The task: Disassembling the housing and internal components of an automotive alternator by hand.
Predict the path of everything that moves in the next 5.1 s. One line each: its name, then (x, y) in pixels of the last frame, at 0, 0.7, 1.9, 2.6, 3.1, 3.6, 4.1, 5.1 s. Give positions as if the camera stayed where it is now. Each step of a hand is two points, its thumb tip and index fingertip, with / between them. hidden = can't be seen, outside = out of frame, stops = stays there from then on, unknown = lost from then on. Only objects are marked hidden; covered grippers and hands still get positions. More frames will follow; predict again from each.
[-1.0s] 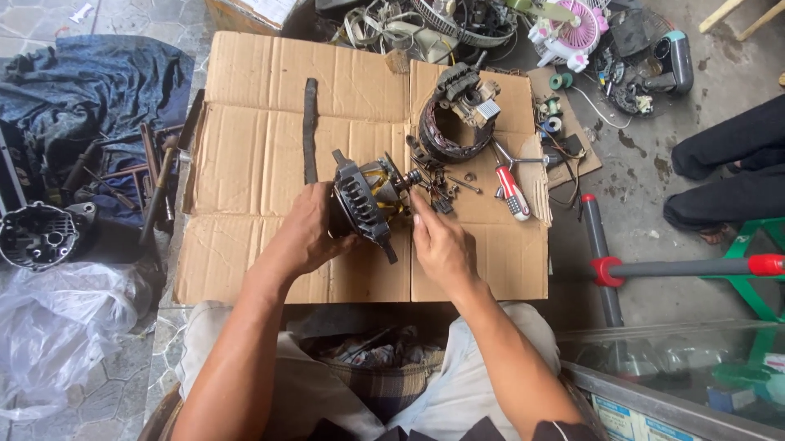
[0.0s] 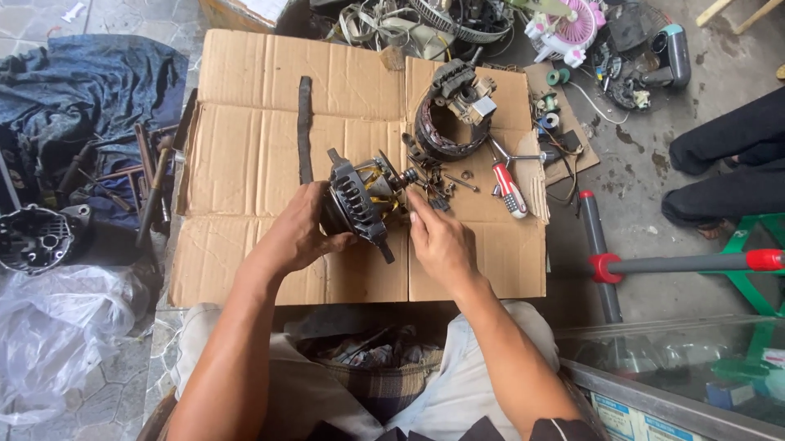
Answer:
thin metal file: (394, 175) (393, 176) (399, 195) (399, 193) (396, 176) stops
right hand: (419, 220)/(409, 191) (418, 220)/(408, 192) (424, 239)/(411, 212) (422, 234)/(410, 207) (417, 225)/(407, 196) (428, 216)/(415, 195) (420, 225)/(412, 202) (419, 219)/(410, 196)

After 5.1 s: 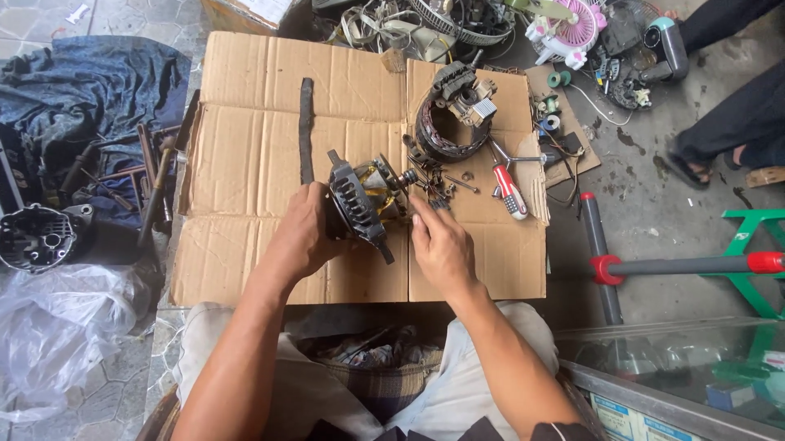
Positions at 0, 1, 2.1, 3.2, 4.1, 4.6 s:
thin metal file: (395, 178) (394, 175) (395, 173) (398, 194) (398, 187) (397, 178)

